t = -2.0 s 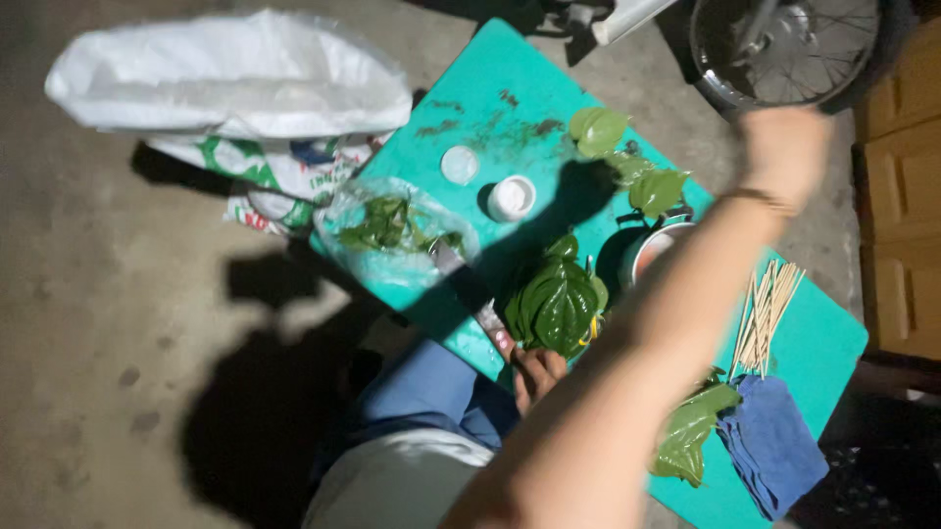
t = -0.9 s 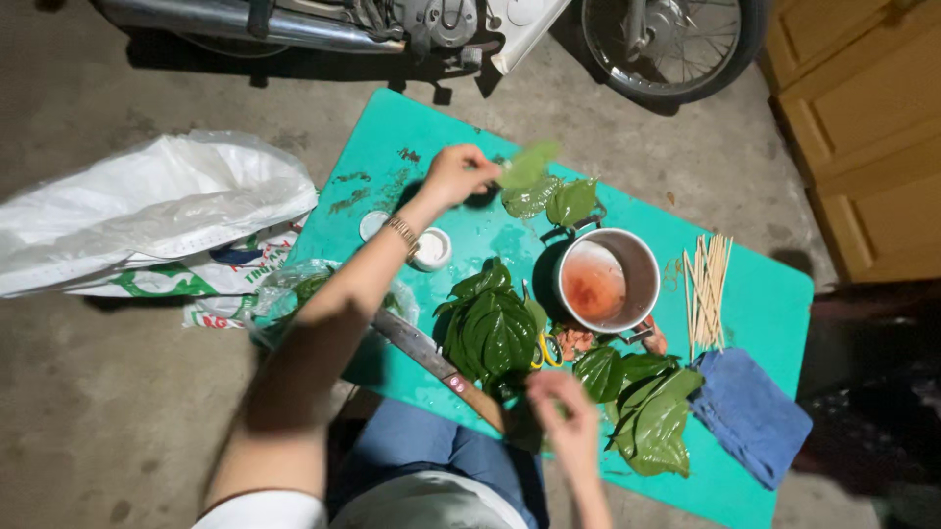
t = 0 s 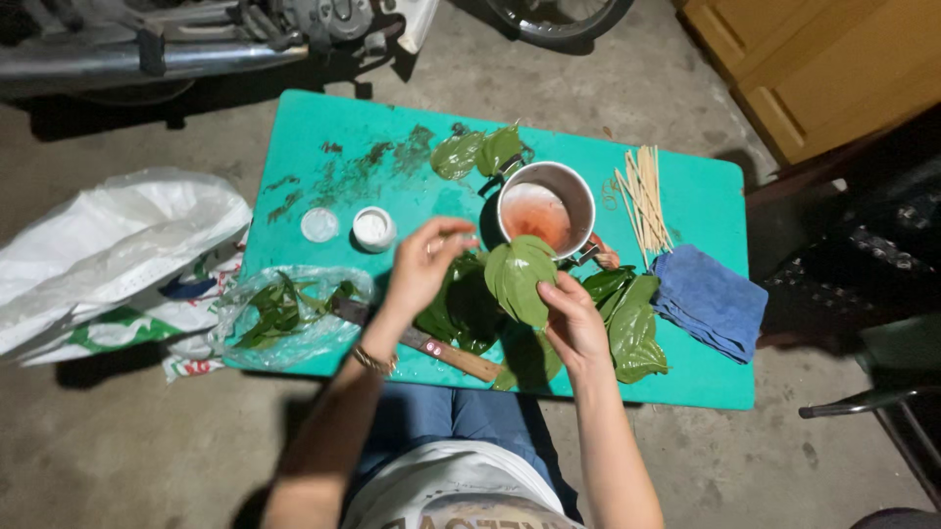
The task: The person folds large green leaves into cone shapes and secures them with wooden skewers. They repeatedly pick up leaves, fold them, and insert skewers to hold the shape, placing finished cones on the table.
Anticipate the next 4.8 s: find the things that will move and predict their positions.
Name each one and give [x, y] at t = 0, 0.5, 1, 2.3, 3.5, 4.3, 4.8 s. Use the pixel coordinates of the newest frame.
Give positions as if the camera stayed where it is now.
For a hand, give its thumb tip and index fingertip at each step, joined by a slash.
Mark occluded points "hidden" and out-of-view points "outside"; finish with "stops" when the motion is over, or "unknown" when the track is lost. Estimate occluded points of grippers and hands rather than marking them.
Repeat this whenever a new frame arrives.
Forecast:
light green betel leaf: [520, 276] [517, 271] [514, 266] [505, 249] [530, 260] stops
left hand: [469, 246]/[476, 234] [500, 288]/[517, 280] [499, 286]/[509, 281] [500, 275]/[501, 264] [506, 292]/[488, 262] [514, 294]/[508, 283] [518, 297]/[515, 280]
right hand: [542, 285]/[536, 270] [537, 283]/[533, 263] [511, 283]/[524, 261] [506, 295]/[512, 268] [533, 286]/[532, 269] [534, 292]/[530, 280] [539, 290]/[534, 286]

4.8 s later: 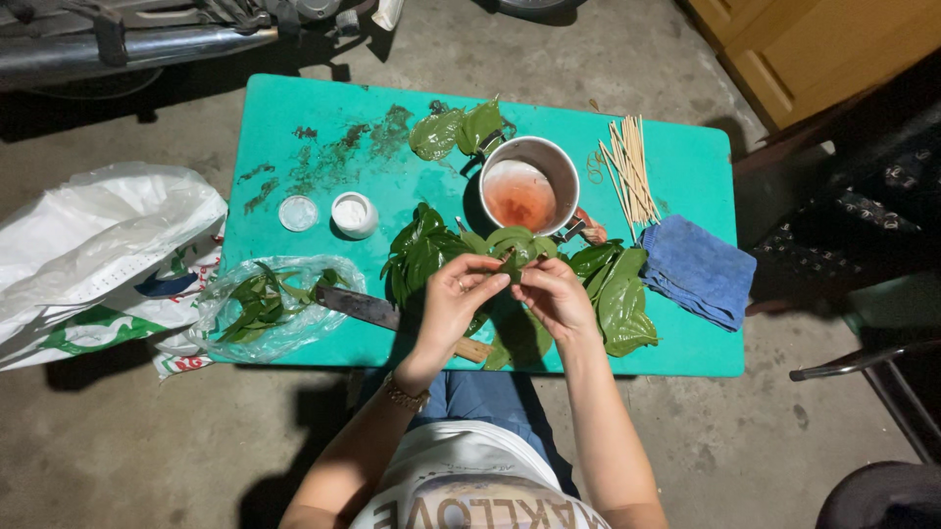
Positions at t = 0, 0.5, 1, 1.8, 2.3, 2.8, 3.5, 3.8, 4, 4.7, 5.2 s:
light green betel leaf: [515, 247] [517, 241] [515, 244] [523, 251] [523, 249] [520, 243] [523, 254] [534, 247] [529, 253] [522, 247] [510, 246]
left hand: [502, 281]/[499, 264] [505, 275]/[506, 258] [503, 268]/[505, 258] [504, 279]/[511, 256] [518, 288]/[517, 256] [511, 271]/[508, 260] [511, 266]/[513, 252] [525, 285]/[527, 253] [523, 283]/[525, 258] [510, 263]/[514, 252] [513, 255]/[506, 248]
right hand: [524, 273]/[520, 269] [527, 270]/[526, 258] [524, 275]/[524, 265] [534, 269]/[533, 255] [532, 269]/[525, 257] [538, 272]/[536, 266] [533, 272]/[532, 261] [547, 270]/[551, 268] [542, 274]/[543, 275] [543, 268]/[567, 238] [535, 266]/[532, 257]

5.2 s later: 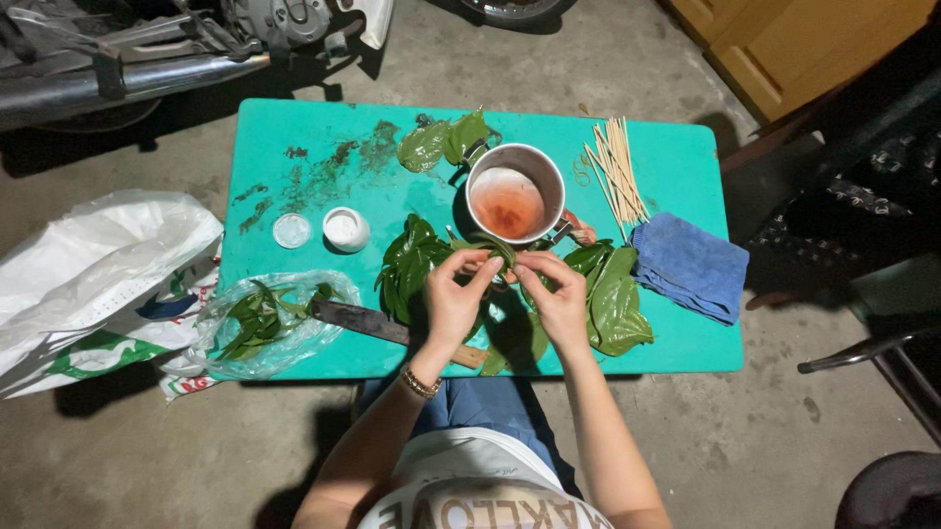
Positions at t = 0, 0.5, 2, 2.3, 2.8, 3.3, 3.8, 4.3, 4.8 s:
light green betel leaf: [494, 253] [507, 248] [416, 282] [421, 279] [423, 278] [413, 271] [422, 271] [455, 276] [395, 298]
left hand: [497, 261]/[490, 255] [498, 258]/[497, 242] [430, 294]/[424, 282] [433, 294]/[429, 281] [438, 290]/[434, 281] [430, 282]/[411, 266] [427, 277]/[399, 243] [426, 296]/[421, 268] [383, 325]/[382, 317]
right hand: [519, 271]/[516, 262] [516, 272]/[518, 256] [447, 288]/[446, 282] [451, 289]/[452, 282] [453, 289]/[453, 284] [442, 293]/[442, 283] [436, 289]/[442, 277] [453, 285]/[451, 279] [395, 321]/[396, 314]

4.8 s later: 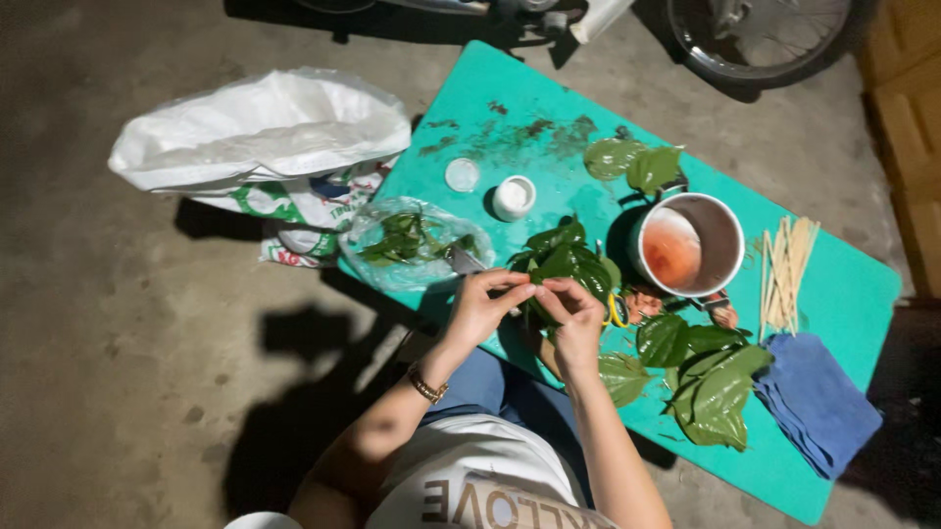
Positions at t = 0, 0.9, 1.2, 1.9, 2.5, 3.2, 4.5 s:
light green betel leaf: [550, 273] [457, 263] [465, 248] stops
wooden-handled knife: [470, 266] [470, 266] [470, 266] [557, 312] [544, 315] [543, 323] [531, 318]
left hand: [529, 292]/[527, 284] [456, 257]/[454, 247] [457, 239]/[456, 233] [459, 240]/[457, 232] [461, 252]/[458, 244] stops
right hand: [540, 294]/[543, 288] [497, 314]/[496, 314] [525, 341]/[523, 340] [544, 353]/[547, 347] [547, 362]/[563, 342] [558, 373]/[574, 358] [550, 371]/[565, 354]

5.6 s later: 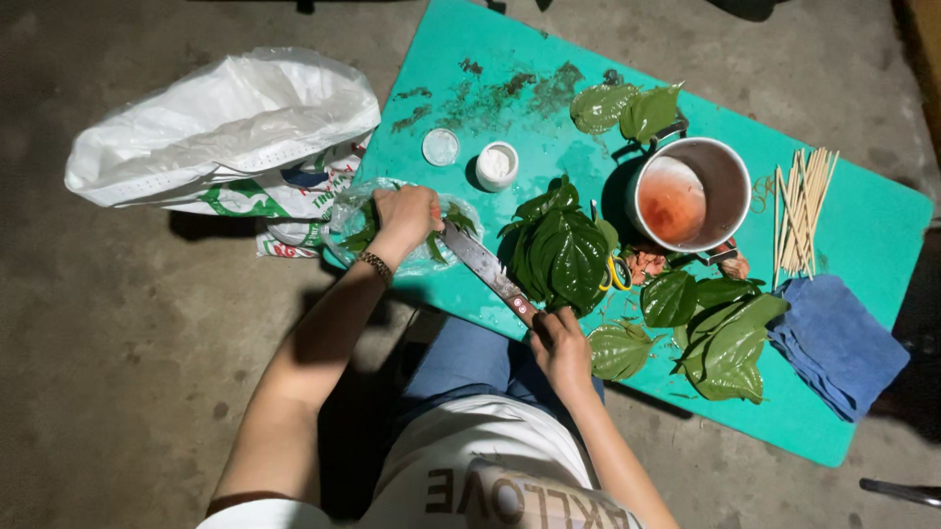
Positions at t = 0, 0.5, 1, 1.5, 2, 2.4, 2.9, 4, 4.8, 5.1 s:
glossy green betel leaf: [601, 107] [601, 107] [601, 107] [601, 107] [601, 107] [605, 106] [611, 114] [643, 232] [634, 230] [634, 230]
wooden-handled knife: [504, 288] [525, 293] [596, 287] stops
dark green betel leaf: [575, 256] [575, 256] [582, 252] [601, 265] [609, 252] [610, 253] [610, 253] hidden hidden hidden
left hand: [441, 228]/[432, 222] [450, 187]/[443, 183] [561, 239]/[555, 225] [599, 231]/[591, 226] [580, 209]/[578, 194] [587, 115]/[579, 104] [588, 102]/[584, 97] [640, 252]/[651, 255] [630, 248]/[631, 237] [631, 247]/[629, 237]
right hand: [533, 336]/[540, 316] [534, 334]/[544, 315] [599, 301]/[606, 294] [619, 267]/[621, 261] [626, 256]/[641, 249] [635, 279]/[643, 268] [648, 267]/[648, 257] [666, 264]/[679, 246] [646, 262]/[656, 247] [644, 262]/[659, 248]

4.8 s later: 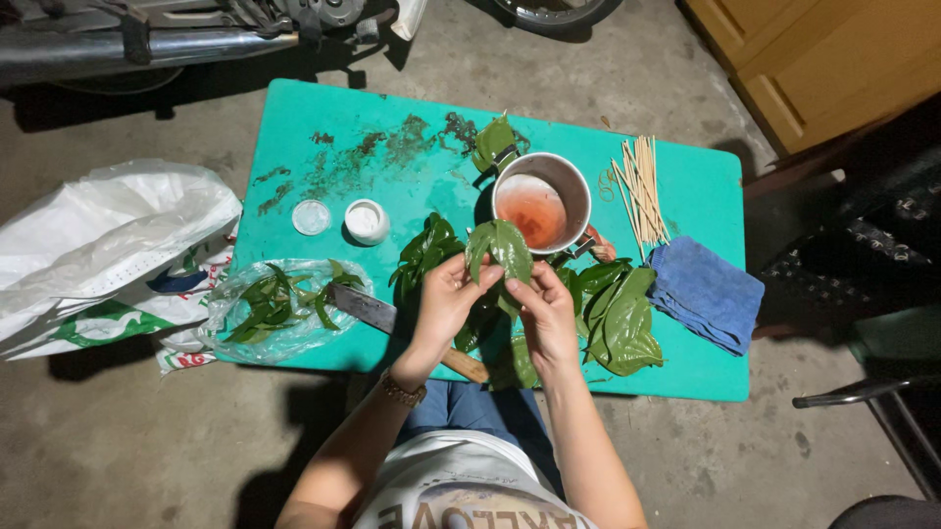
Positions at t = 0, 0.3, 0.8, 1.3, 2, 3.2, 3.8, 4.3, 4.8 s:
glossy green betel leaf: [498, 254] [499, 255] [494, 243] [493, 238] [494, 238] [518, 254] [510, 256] [511, 265] [526, 255]
left hand: [494, 273]/[494, 262] [494, 272]/[493, 263] [491, 266]/[487, 262] [488, 266]/[487, 258] [491, 262]/[486, 262] [508, 285]/[507, 272] [501, 284]/[506, 276] [501, 291]/[505, 277] [505, 302]/[504, 285]
right hand: [509, 282]/[514, 266] [508, 282]/[517, 266] [508, 287]/[513, 266] [504, 287]/[504, 264] [502, 289]/[505, 267] [527, 291]/[535, 285] [527, 286]/[531, 272] [525, 287]/[526, 273] [530, 280]/[525, 259]

